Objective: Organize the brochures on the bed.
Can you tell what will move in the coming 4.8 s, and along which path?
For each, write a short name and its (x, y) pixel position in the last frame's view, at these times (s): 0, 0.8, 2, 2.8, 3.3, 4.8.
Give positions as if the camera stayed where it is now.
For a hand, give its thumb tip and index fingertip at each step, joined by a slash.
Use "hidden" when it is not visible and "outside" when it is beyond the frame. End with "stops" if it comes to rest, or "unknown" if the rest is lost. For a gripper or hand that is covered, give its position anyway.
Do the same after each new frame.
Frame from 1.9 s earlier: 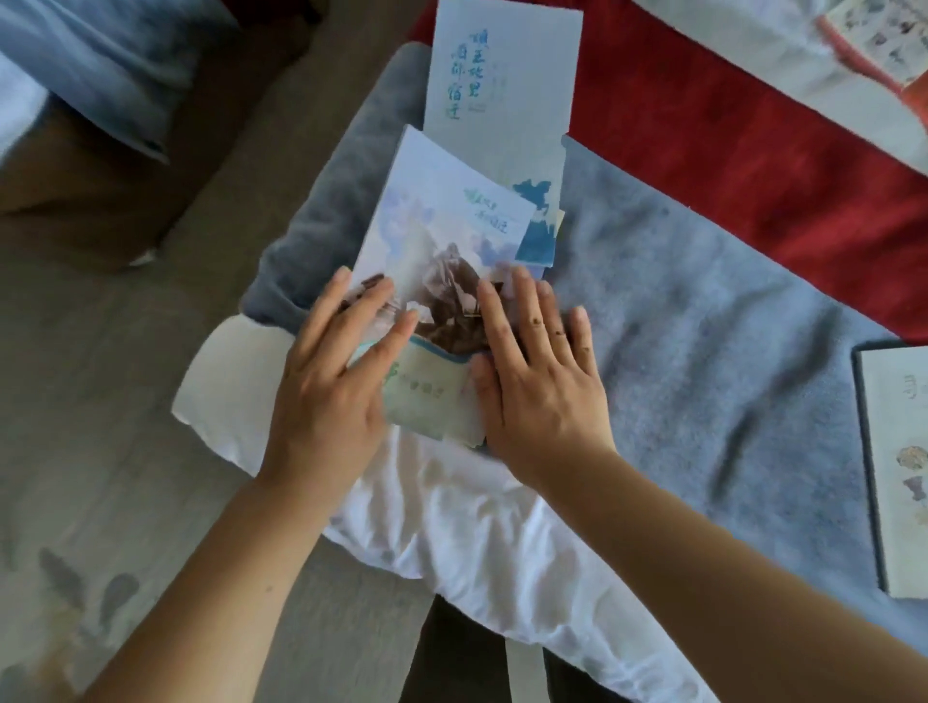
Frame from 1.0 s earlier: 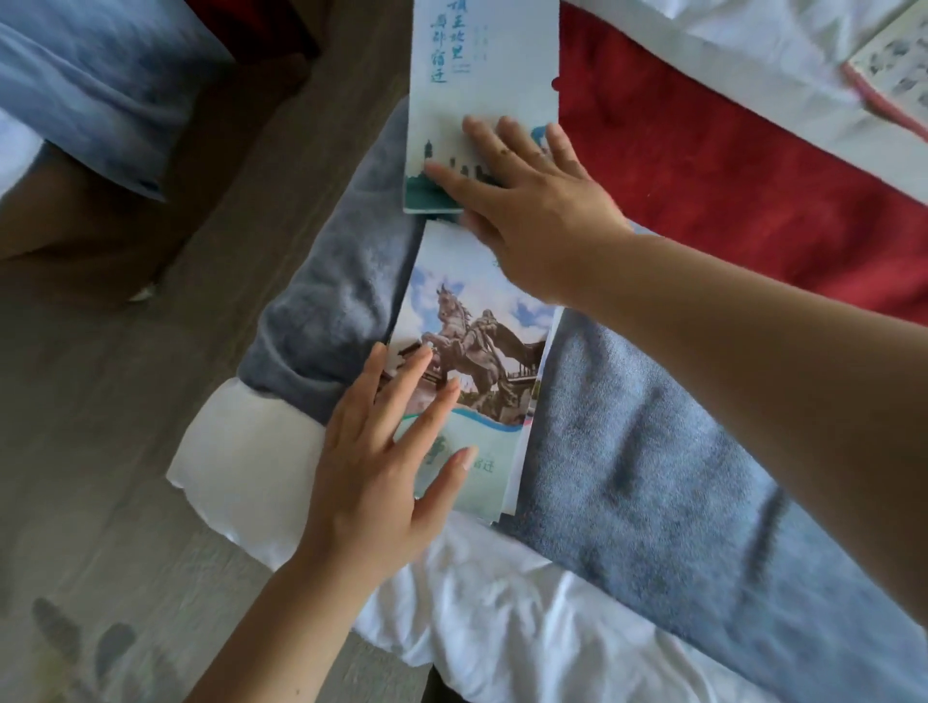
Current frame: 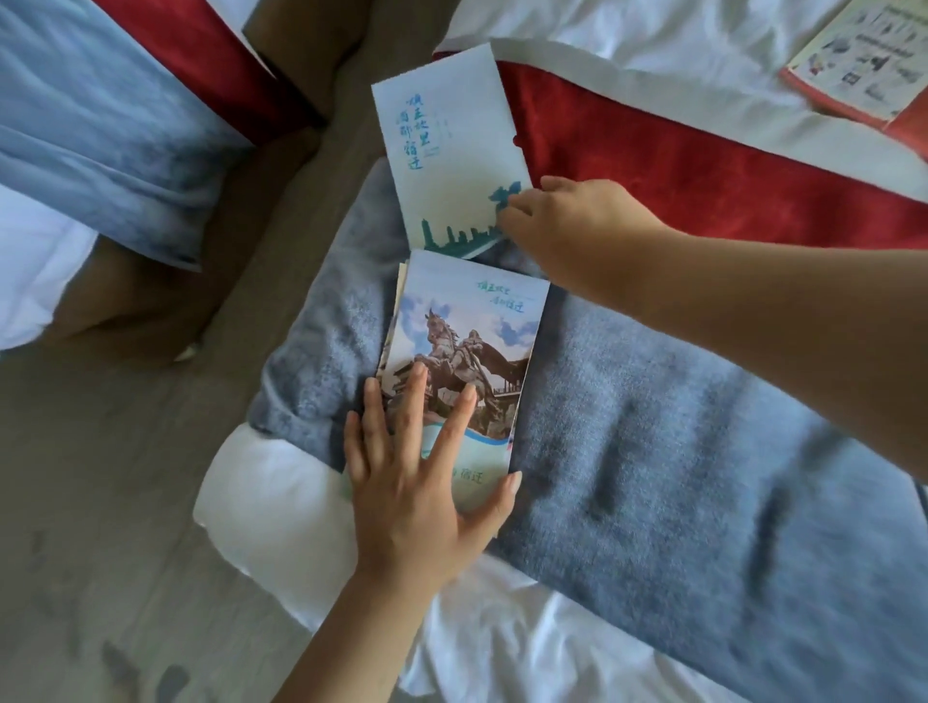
light blue brochure sleeve with teal skyline: (452, 152) (643, 188) (628, 178) (628, 178) (687, 191) (801, 252)
green brochure with horse statue cover: (450, 384) (452, 387) (449, 407) (450, 402) (428, 398) (428, 398)
left hand: (505, 467)/(462, 387) (507, 470)/(458, 386) (470, 503)/(440, 416) (486, 463)/(450, 403) (669, 276)/(637, 228) outside
right hand: (540, 213)/(515, 209) (721, 298)/(687, 242) (460, 393)/(453, 328) (481, 394)/(444, 319) (716, 283)/(730, 229) outside

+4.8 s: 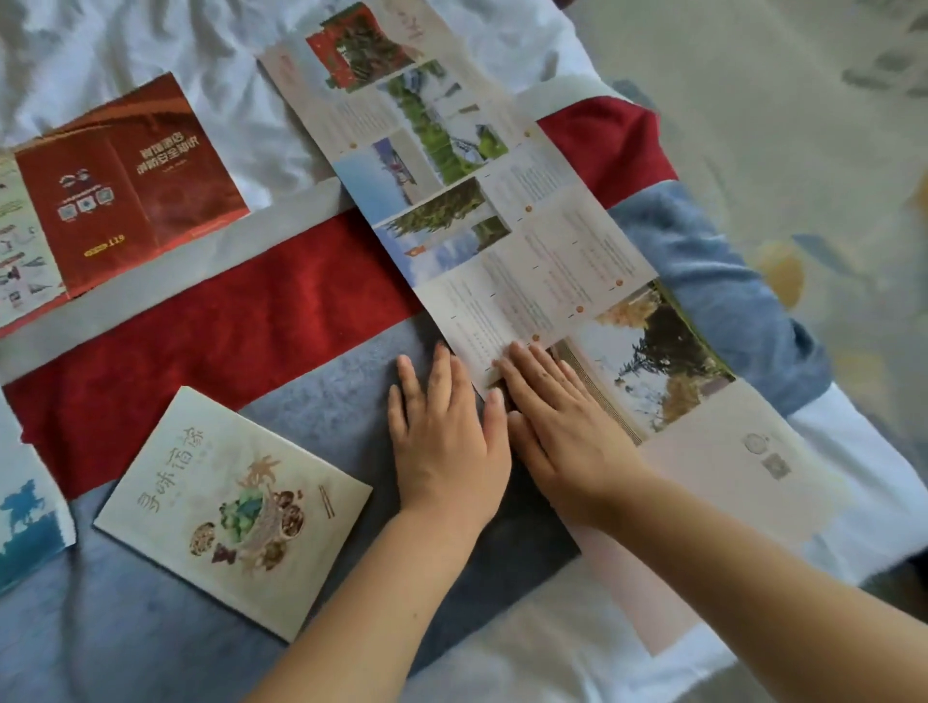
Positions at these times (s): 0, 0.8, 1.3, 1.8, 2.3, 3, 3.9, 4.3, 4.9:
pink fold-out brochure with red monument cover: (544, 283) (521, 293) (423, 378) (327, 485) (249, 491) (178, 568) (186, 565) (236, 550) (250, 535)
left hand: (495, 392)/(451, 347) (470, 369)/(439, 297) (280, 420)/(295, 323) (134, 455)/(181, 369) (72, 623)/(46, 558) outside outside outside outside
right hand: (506, 409)/(505, 350) (523, 447)/(534, 392) (284, 683)/(286, 622) (211, 649)/(191, 578) (181, 614)/(138, 552) (104, 666)/(108, 598) (132, 583)/(120, 504) (231, 556)/(219, 481) (239, 553)/(219, 478)

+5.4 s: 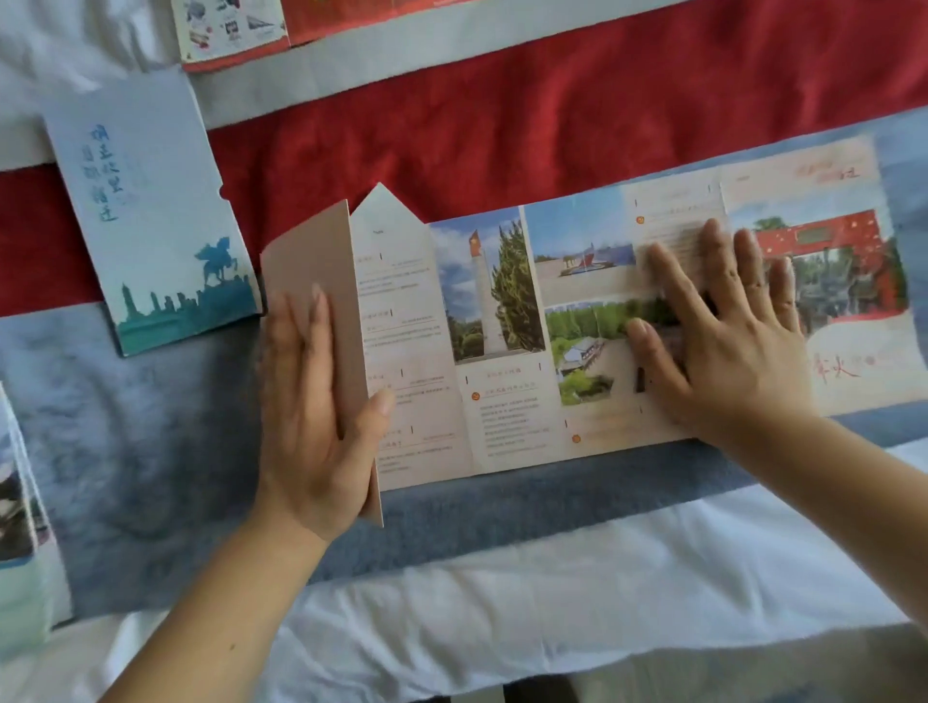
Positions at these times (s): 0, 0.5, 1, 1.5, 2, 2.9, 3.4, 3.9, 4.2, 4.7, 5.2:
pink fold-out brochure with red monument cover: (580, 330) (612, 316) (530, 335) (306, 410) (276, 427) (374, 384) (439, 353) (517, 313) (543, 304) (539, 303) (502, 315)
left hand: (379, 386)/(307, 294) (475, 372)/(403, 296) (395, 388)/(334, 321) (173, 476)/(105, 418) (152, 490)/(86, 422) (253, 459)/(171, 380) (368, 410)/(275, 324) (512, 355)/(437, 258) (558, 348)/(506, 257) (551, 333)/(503, 266) (542, 342)/(490, 270)
right hand: (641, 321)/(667, 242) (687, 305)/(723, 230) (607, 329)/(639, 251) (364, 405)/(376, 322) (308, 448)/(304, 367) (513, 371)/(518, 307) (509, 371)/(512, 303) (588, 321)/(586, 259) (592, 320)/(613, 243) (584, 317)/(601, 245) (538, 329)/(540, 260)

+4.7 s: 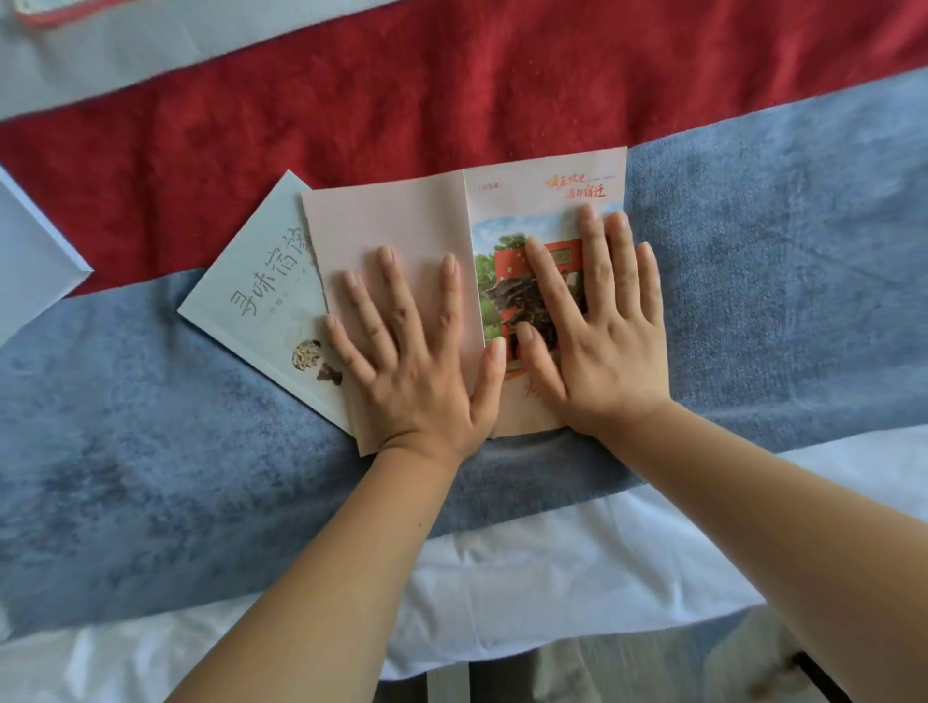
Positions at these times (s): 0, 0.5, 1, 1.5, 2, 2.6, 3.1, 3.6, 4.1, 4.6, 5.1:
pink fold-out brochure with red monument cover: (478, 302) (440, 317) (189, 360) (163, 379) (97, 410) outside outside outside outside outside outside
left hand: (491, 335)/(438, 262) (476, 352)/(421, 269) (103, 409)/(124, 385) (143, 440)/(95, 385) (32, 488)/outside outside outside outside outside outside (129, 70)/outside
right hand: (526, 317)/(545, 236) (474, 335)/(478, 255) (197, 431)/(181, 343) (181, 439)/(161, 375) (127, 464)/(95, 396) outside outside outside outside (66, 335)/(42, 329) (164, 36)/outside

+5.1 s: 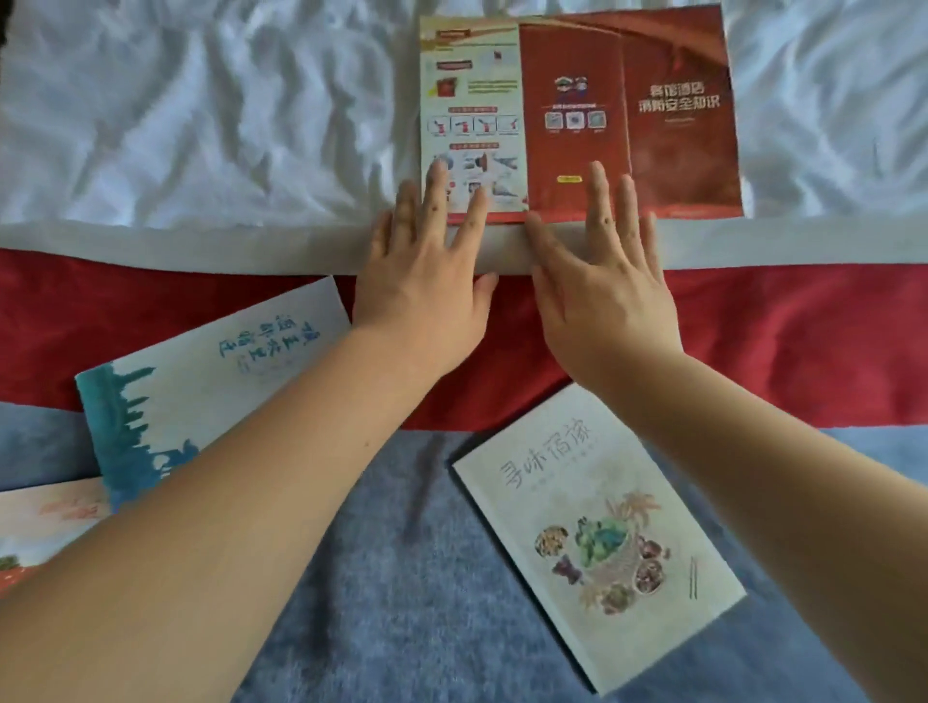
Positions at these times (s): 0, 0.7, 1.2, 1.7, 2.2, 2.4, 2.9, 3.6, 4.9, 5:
red fire safety leaflet: (577, 116) (565, 133) (515, 341) (461, 428) (478, 593) (476, 582) (477, 566) (428, 570) (351, 573) (344, 581)
left hand: (490, 269)/(476, 171) (519, 232)/(555, 158) (468, 450)/(512, 357) (388, 605)/(455, 489) outside/(487, 619) outside/(485, 624) (442, 624)/(355, 533) (342, 628)/(351, 561) (342, 646)/(286, 567) (325, 656)/(272, 570)
right hand: (542, 260)/(537, 206) (561, 274)/(566, 220) (525, 501)/(524, 430) (572, 584)/(585, 494) outside/(615, 630) outside/(551, 607) (494, 635)/(532, 546) (384, 655)/(406, 541) (390, 656)/(396, 539) (385, 674)/(381, 541)

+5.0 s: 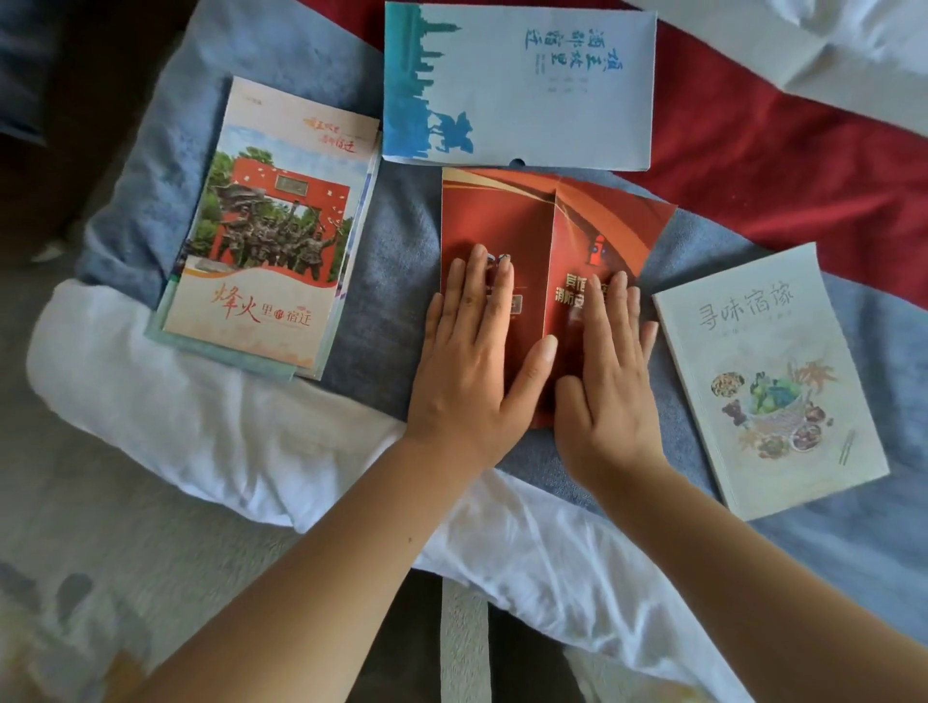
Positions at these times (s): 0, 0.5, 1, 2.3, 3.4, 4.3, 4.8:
red fire safety leaflet: (548, 302) (539, 292) (513, 284) (468, 352) (275, 221) (286, 214) (308, 220)
left hand: (543, 335)/(498, 261) (513, 335)/(495, 256) (507, 270)/(477, 207) (492, 312)/(475, 260) (283, 311)/(236, 227) (289, 294)/(264, 235) (291, 298)/(288, 251)
right hand: (576, 377)/(597, 280) (563, 279)/(593, 213) (528, 257)/(552, 203) (530, 319)/(523, 228) (296, 298)/(275, 227) (320, 236)/(293, 187) (329, 245)/(303, 192)

